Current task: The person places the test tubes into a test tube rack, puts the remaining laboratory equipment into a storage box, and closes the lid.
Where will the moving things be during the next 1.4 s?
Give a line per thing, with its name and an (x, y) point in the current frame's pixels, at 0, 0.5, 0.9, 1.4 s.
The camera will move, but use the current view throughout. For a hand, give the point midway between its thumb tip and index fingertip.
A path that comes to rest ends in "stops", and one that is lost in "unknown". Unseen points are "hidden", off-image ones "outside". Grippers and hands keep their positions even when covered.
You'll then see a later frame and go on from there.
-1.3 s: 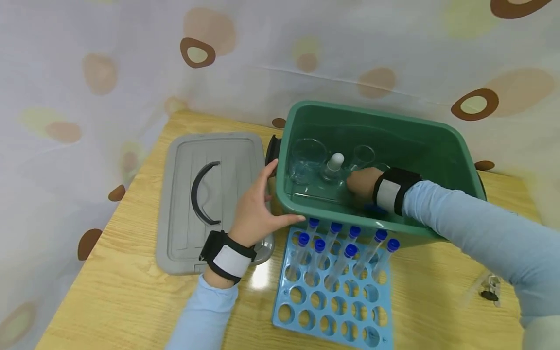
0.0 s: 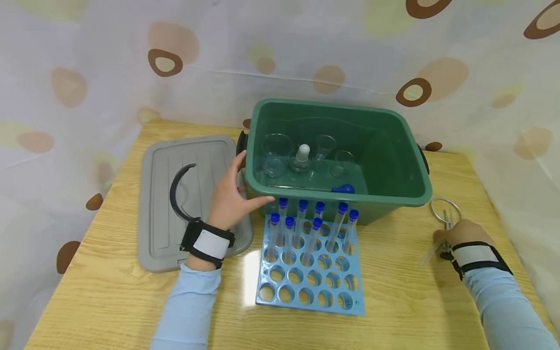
clear plastic dropper: (435, 247) (442, 226) (450, 205) (471, 158)

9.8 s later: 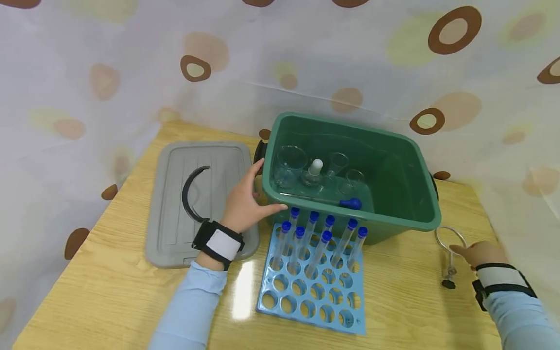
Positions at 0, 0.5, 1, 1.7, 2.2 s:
metal ring clamp: (451, 255) (471, 248) (494, 240) (506, 200) (461, 188)

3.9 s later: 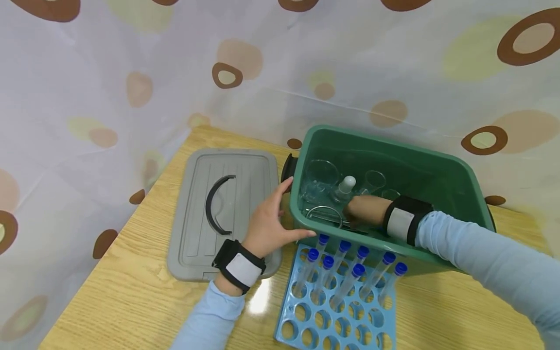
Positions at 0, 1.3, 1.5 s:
left hand: (308, 204) (309, 205) (285, 203)
right hand: (358, 223) (350, 215) (378, 201)

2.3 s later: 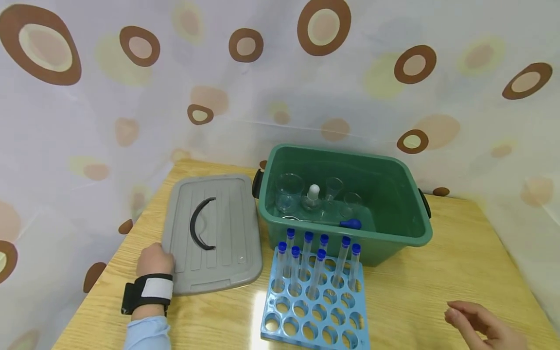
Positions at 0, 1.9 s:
right hand: (446, 296) (428, 303)

